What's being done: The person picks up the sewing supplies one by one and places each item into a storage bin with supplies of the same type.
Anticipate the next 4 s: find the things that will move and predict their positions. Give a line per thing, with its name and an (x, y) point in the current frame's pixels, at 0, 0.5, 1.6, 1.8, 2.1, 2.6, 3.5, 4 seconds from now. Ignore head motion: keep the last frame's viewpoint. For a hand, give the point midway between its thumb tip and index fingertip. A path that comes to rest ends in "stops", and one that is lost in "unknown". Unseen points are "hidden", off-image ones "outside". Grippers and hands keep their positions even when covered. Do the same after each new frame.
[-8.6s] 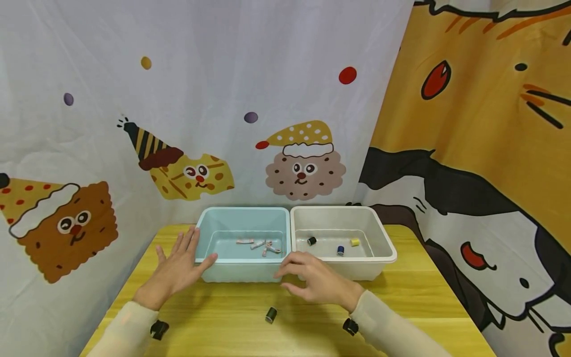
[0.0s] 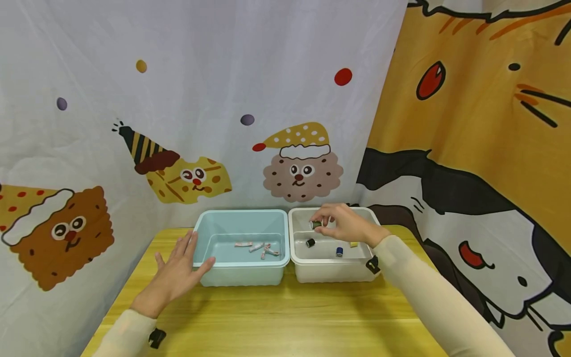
dark green thread spool: (317, 224) (320, 217) (330, 213) (332, 213) (333, 212) (320, 247) stops
right hand: (314, 229) (318, 221) (329, 216) (331, 216) (332, 216) (333, 214) (333, 215) (334, 220)

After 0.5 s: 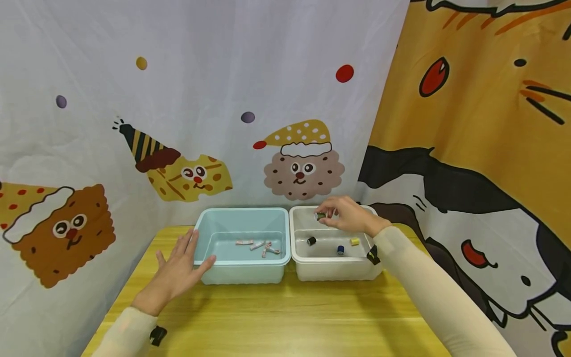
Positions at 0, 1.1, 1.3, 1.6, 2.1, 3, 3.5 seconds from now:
dark green thread spool: (321, 215) (331, 212) (333, 211) (334, 211) (320, 246) stops
right hand: (319, 219) (330, 214) (332, 214) (333, 214) (334, 212) (334, 214) (336, 218)

